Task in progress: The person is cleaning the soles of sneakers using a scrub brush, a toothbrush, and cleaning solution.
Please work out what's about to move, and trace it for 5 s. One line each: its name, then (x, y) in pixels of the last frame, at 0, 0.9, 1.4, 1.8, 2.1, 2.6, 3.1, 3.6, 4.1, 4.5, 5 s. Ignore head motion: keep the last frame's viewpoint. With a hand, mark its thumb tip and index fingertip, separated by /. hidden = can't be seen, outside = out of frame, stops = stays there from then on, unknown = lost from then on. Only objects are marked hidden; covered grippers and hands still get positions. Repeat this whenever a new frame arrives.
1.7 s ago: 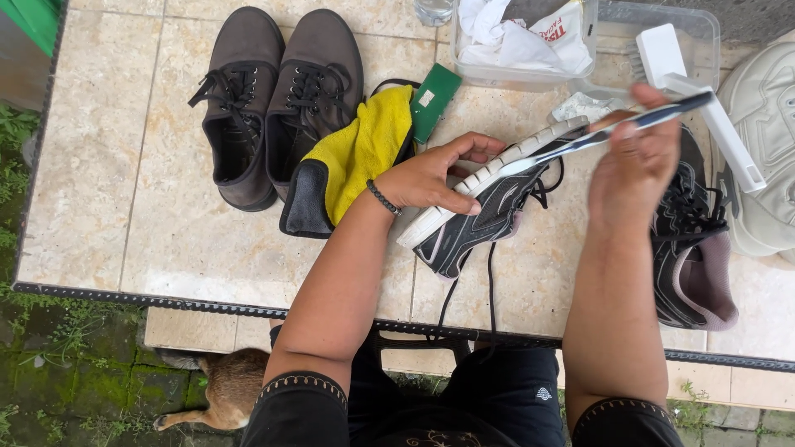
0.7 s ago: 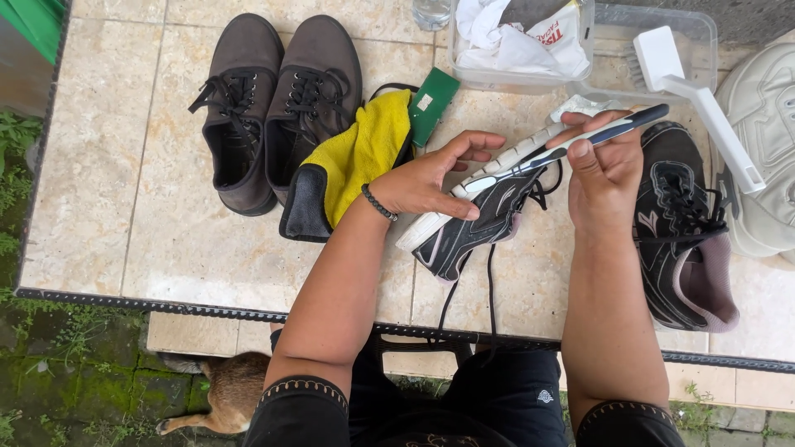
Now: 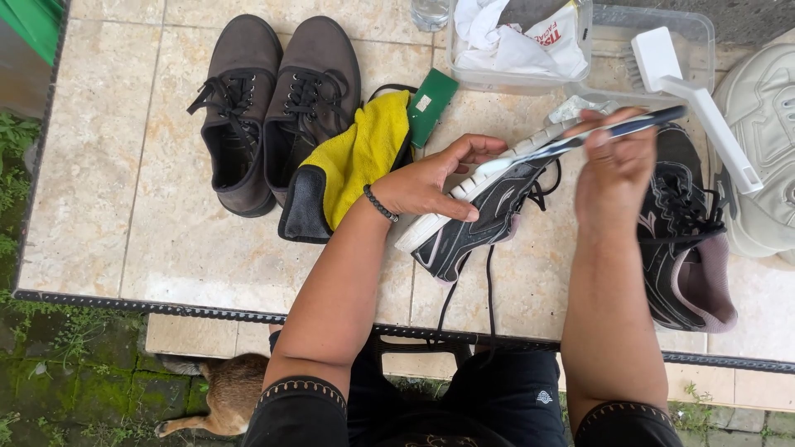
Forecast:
navy and white toothbrush: (580, 140) (588, 133) (616, 126) (636, 124) (584, 137) (568, 149) (611, 137) (556, 156) (583, 145) (588, 144) (600, 144)
right hand: (592, 126)/(623, 110) (609, 126)/(640, 99) (641, 121)/(655, 114) (655, 121)/(675, 115) (612, 118)/(627, 105) (576, 134)/(594, 123) (627, 124)/(641, 119) (559, 142)/(575, 136) (589, 131)/(614, 120) (596, 128)/(618, 127) (615, 130)/(639, 121)

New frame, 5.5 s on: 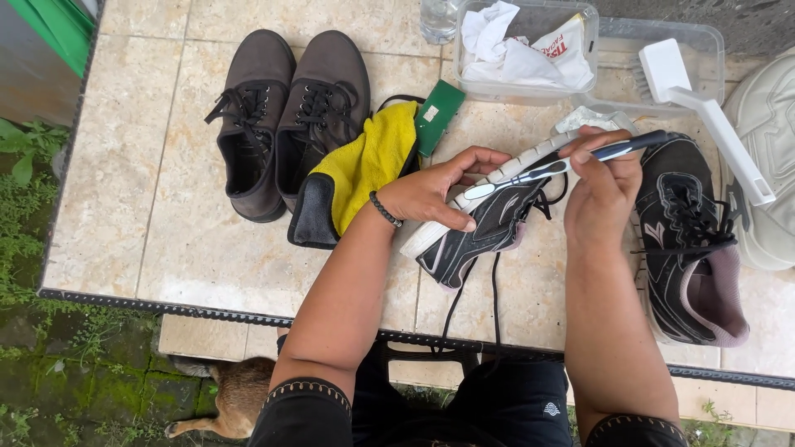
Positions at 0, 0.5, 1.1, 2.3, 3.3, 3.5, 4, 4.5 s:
black sneaker with white sole and pink lining: (489, 214) (489, 214) (490, 212) (489, 216) (495, 217) (493, 215) (491, 206) (491, 191)
navy and white toothbrush: (565, 164) (594, 153) (550, 163) (589, 150) (577, 156) (620, 143) (570, 162) (606, 148)
left hand: (476, 229)/(508, 161) (476, 230)/(507, 162) (478, 233)/(510, 157) (478, 232)/(510, 165) (484, 233)/(514, 168) (458, 248)/(488, 170) (440, 238)/(475, 174) (451, 213)/(469, 163)
right hand: (576, 154)/(585, 153) (608, 138)/(625, 128) (561, 145)/(570, 149) (606, 129)/(613, 141) (588, 138)/(598, 147) (643, 130)/(649, 127) (578, 149)/(591, 138) (621, 138)/(634, 141)

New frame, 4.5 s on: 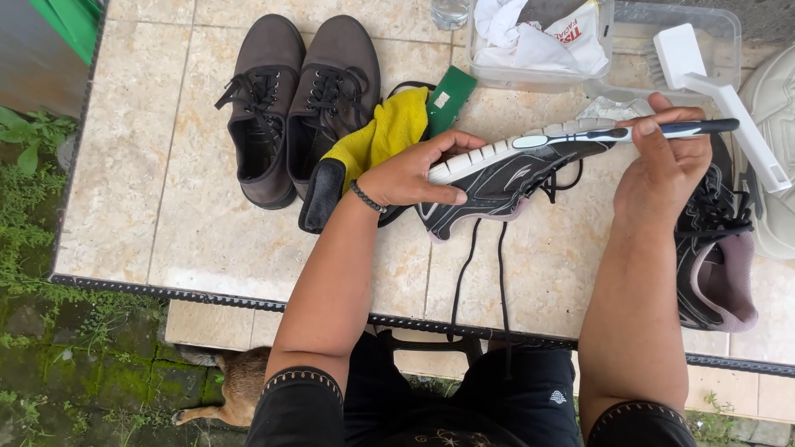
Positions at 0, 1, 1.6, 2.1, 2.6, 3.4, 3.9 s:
navy and white toothbrush: (625, 133) (583, 142) (613, 132) (578, 142) (548, 157) (544, 154) (562, 145)
right hand: (641, 122)/(655, 125) (604, 130)/(610, 132) (636, 116)/(686, 111) (597, 127)/(651, 117) (557, 145)/(612, 131) (554, 146)/(613, 130) (579, 131)/(632, 121)

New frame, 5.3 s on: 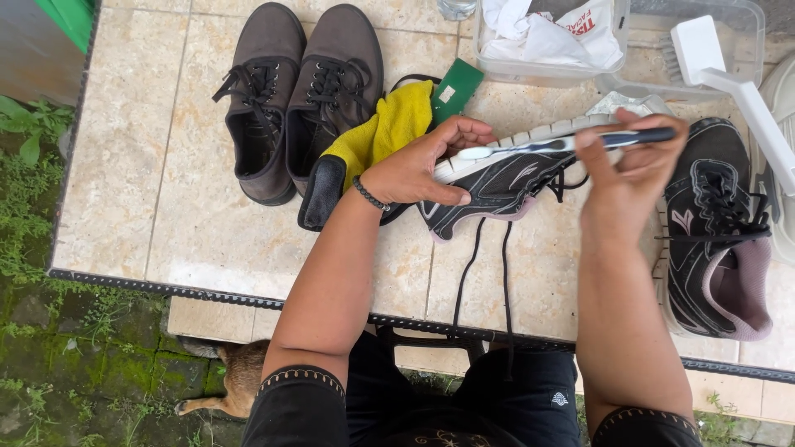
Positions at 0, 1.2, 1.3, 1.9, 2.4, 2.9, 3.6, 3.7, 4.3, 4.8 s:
navy and white toothbrush: (566, 144) (544, 155) (561, 148) (559, 146) (509, 169) (554, 151) (551, 148) (563, 146) (541, 155) (633, 134)
left hand: (473, 200)/(490, 134) (472, 200)/(491, 135) (472, 199)/(490, 136) (433, 157)/(469, 107) (417, 112)/(474, 100) (406, 114)/(476, 94) (397, 112)/(480, 100) (399, 113)/(480, 100) (398, 114)/(480, 104) (469, 173)/(480, 109)
right hand: (581, 133)/(642, 121) (556, 145)/(617, 134) (582, 132)/(637, 122) (573, 136)/(637, 119) (516, 166)/(572, 145) (565, 140)/(626, 134) (567, 140)/(628, 124) (581, 136)/(644, 125) (556, 146)/(620, 125) (662, 127)/(711, 121)

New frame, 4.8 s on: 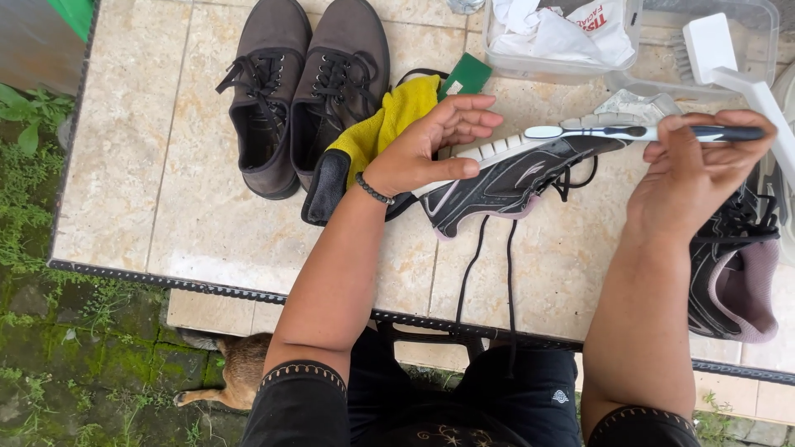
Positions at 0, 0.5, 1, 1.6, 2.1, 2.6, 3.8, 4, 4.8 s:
black sneaker with white sole and pink lining: (513, 175) (510, 176) (499, 183) (500, 183) (502, 183) (502, 183) (497, 187) stops
navy and white toothbrush: (643, 133) (666, 128) (585, 144) (624, 136) (584, 146) (636, 133) (640, 129) (628, 128) (654, 125)
left hand: (478, 170)/(490, 105) (477, 176)/(495, 132) (471, 179)/(489, 130) (473, 167)/(488, 122) (485, 180)/(491, 110) (478, 176)/(494, 132) (457, 174)/(493, 152) (500, 175)/(502, 140) (499, 167)/(497, 145)
right hand: (674, 127)/(725, 122) (690, 115)/(744, 100) (609, 124)/(627, 120) (659, 114)/(692, 105) (607, 133)/(623, 125) (677, 112)/(697, 110) (679, 112)/(688, 120) (652, 112)/(672, 123) (698, 108)/(706, 121)

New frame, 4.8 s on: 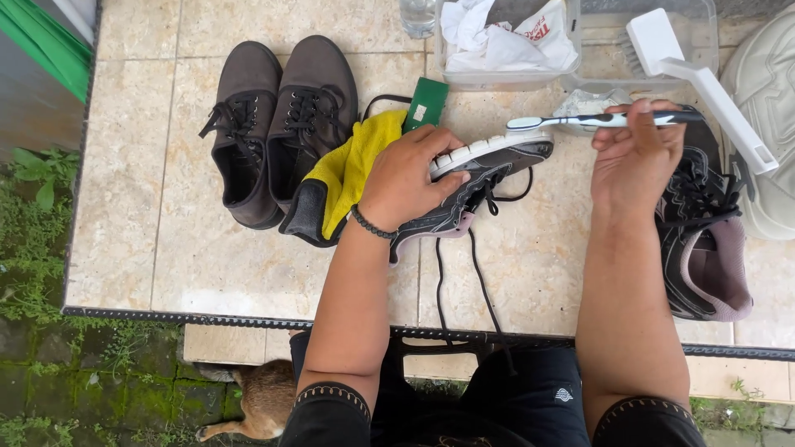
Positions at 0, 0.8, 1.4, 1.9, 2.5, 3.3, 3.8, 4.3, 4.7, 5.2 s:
navy and white toothbrush: (604, 120) (582, 127) (595, 124) (571, 130) (590, 125) (579, 130) (559, 136) (556, 139) (558, 139) (593, 127)
left hand: (463, 176)/(458, 156) (467, 184)/(460, 161) (467, 185)/(458, 160) (473, 188)/(463, 159) (467, 193)/(461, 118) (465, 192)/(466, 158) (463, 188)/(461, 158) (469, 197)/(466, 148) (460, 192)/(467, 152) (459, 192)/(466, 156)
right hand: (640, 100)/(649, 112) (617, 105)/(626, 104) (620, 103)/(640, 103) (595, 111)/(612, 108) (622, 105)/(632, 102) (606, 111)/(618, 109) (586, 113)/(601, 114) (585, 115)/(594, 113) (590, 115)/(601, 111) (619, 109)/(631, 109)

